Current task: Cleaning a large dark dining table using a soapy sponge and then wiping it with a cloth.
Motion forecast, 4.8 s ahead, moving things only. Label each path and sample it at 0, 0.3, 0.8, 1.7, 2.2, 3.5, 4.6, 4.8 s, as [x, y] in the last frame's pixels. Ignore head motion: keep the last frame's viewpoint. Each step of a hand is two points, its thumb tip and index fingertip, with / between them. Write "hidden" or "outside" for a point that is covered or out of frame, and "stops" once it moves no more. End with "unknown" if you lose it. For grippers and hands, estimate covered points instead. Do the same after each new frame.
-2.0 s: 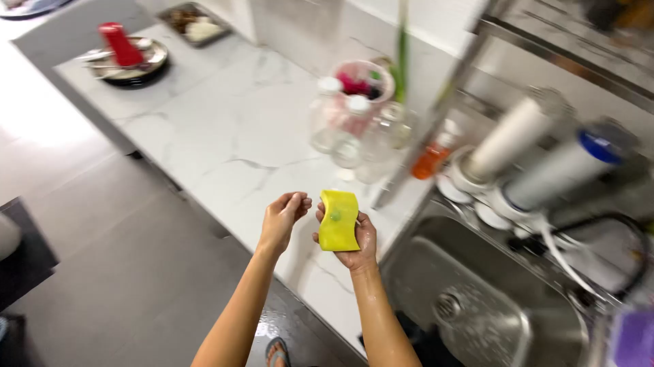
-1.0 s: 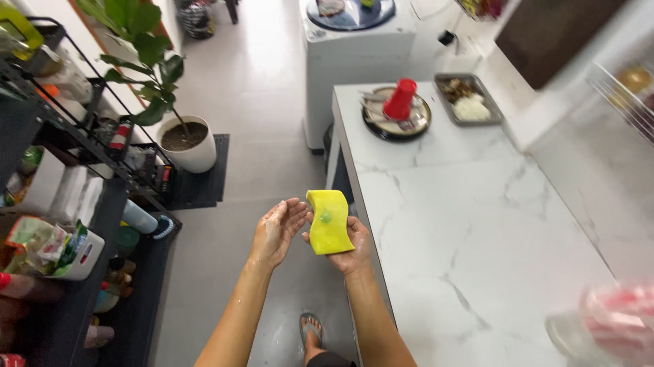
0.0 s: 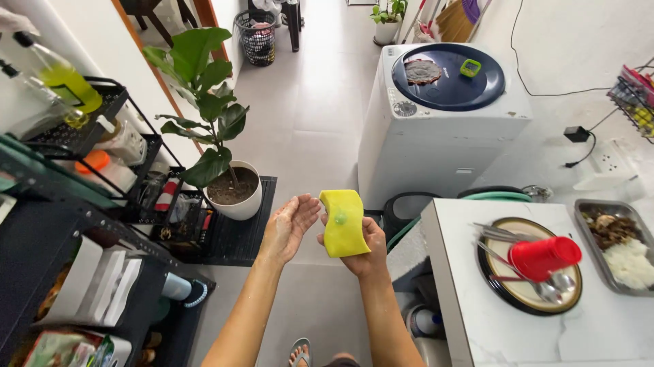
yellow and green sponge: [343, 222] [332, 171] [317, 80] [281, 6] outside outside outside outside
left hand: [293, 199]/[309, 198] [290, 155]/[302, 155] [276, 78]/[286, 78] [255, 5]/[262, 5] outside outside outside outside
right hand: [359, 216]/[338, 203] [347, 168]/[332, 160] [327, 78]/[311, 70] [288, 4]/outside outside outside outside outside

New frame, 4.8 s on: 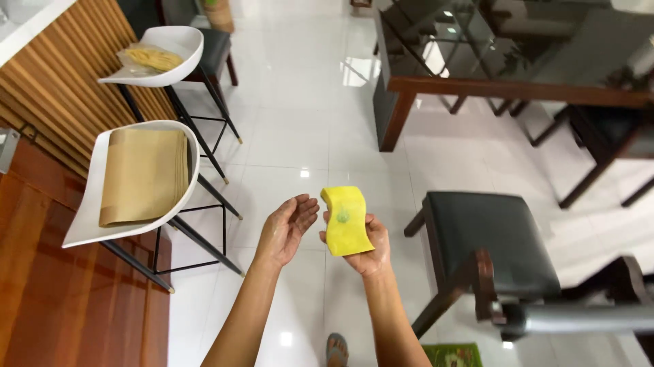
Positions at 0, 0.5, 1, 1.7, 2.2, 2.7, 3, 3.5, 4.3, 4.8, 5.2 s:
yellow and green sponge: [346, 220] [373, 171] [381, 112] [405, 62] [408, 30] outside outside outside outside outside outside
left hand: [291, 200]/[306, 198] [329, 151]/[340, 152] [348, 90]/[358, 95] [374, 47]/[382, 54] [384, 17]/[391, 24] outside outside outside outside outside outside
right hand: [362, 215]/[341, 201] [387, 167]/[366, 156] [394, 111]/[379, 97] [416, 59]/[405, 52] [417, 27]/[407, 24] outside outside outside outside outside outside

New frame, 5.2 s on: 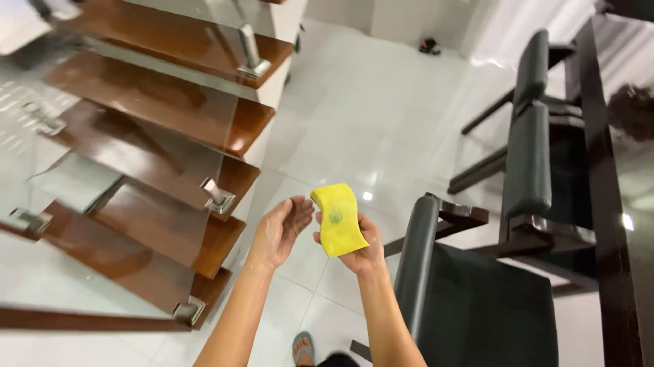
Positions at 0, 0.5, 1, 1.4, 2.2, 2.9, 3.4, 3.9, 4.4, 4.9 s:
yellow and green sponge: [339, 219] [334, 136] [343, 61] [338, 10] outside [443, 56] [493, 146] [471, 257] outside outside
gray fluffy cloth: hidden outside outside outside outside [414, 74] [461, 144] [472, 236] outside outside
left hand: [287, 201]/[302, 201] [300, 122]/[312, 124] [312, 48]/[323, 49] outside outside [428, 45]/[431, 59] [500, 127]/[497, 141] [501, 243]/[495, 255] outside outside
right hand: [354, 215]/[330, 204] [344, 132]/[331, 123] [352, 58]/[341, 52] [347, 7]/[338, 2] outside [453, 60]/[452, 47] [499, 156]/[510, 141] [464, 269]/[493, 269] outside outside

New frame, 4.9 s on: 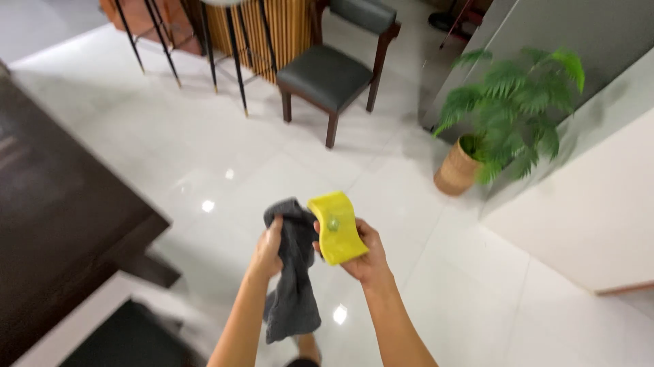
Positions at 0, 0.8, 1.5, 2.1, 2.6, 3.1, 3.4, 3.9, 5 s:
yellow and green sponge: [337, 227] [295, 88] [169, 47] [40, 45] outside outside outside outside outside
gray fluffy cloth: [292, 267] [277, 86] [151, 61] [35, 120] [3, 132] outside outside outside outside
left hand: [277, 218]/[289, 228] [298, 64]/[287, 60] [174, 57]/[157, 47] [78, 100]/[44, 116] [14, 114]/outside outside outside outside outside
right hand: [350, 221]/[331, 215] [301, 80]/[284, 76] [176, 41]/[161, 40] [44, 36]/[24, 41] outside outside outside outside outside

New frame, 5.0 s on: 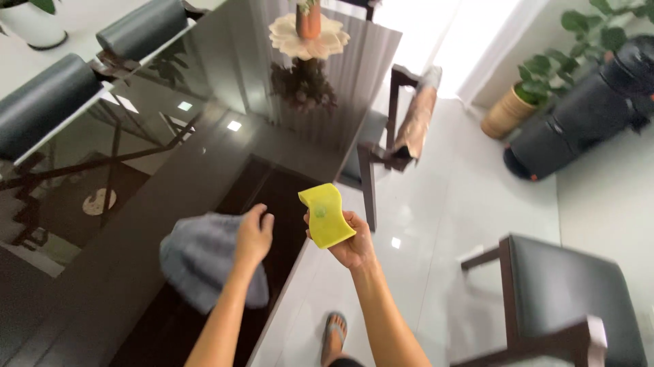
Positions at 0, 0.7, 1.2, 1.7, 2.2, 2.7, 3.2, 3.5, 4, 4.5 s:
yellow and green sponge: [325, 214] [309, 136] [319, 95] [330, 85] [311, 104] [273, 115] [295, 103] [328, 113] [332, 125] [318, 107]
gray fluffy cloth: [209, 259] [210, 207] stops
left hand: [267, 214]/[258, 204] [284, 145]/[278, 144] [276, 142]/[269, 141] [274, 133]/[262, 131] [268, 137]/[253, 134] [267, 141]/[254, 136] [260, 150]/[251, 137] [269, 145]/[259, 145] [301, 112]/[296, 110] [311, 86]/[308, 85]
right hand: [339, 213]/[320, 204] [311, 140]/[314, 126] [322, 107]/[315, 92] [339, 94]/[332, 80] [325, 109]/[316, 107] [292, 124]/[274, 118] [298, 115]/[290, 104] [344, 120]/[332, 118] [351, 131]/[334, 127] [337, 109]/[323, 103]

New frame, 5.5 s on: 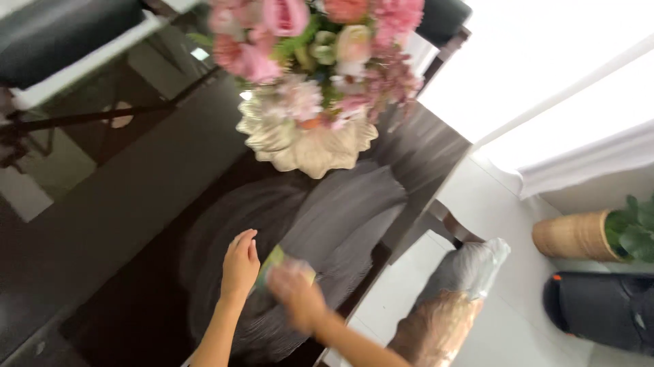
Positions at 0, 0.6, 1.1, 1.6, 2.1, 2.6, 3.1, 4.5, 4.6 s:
yellow and green sponge: [280, 268] [178, 312] [234, 237] [196, 322] outside outside [278, 290] outside outside
left hand: [253, 240]/[253, 230] outside outside outside outside outside outside outside outside
right hand: [304, 270]/[295, 252] [188, 334]/[180, 317] [230, 255]/[222, 236] [207, 341]/[193, 334] outside outside [271, 306]/[270, 288] outside outside

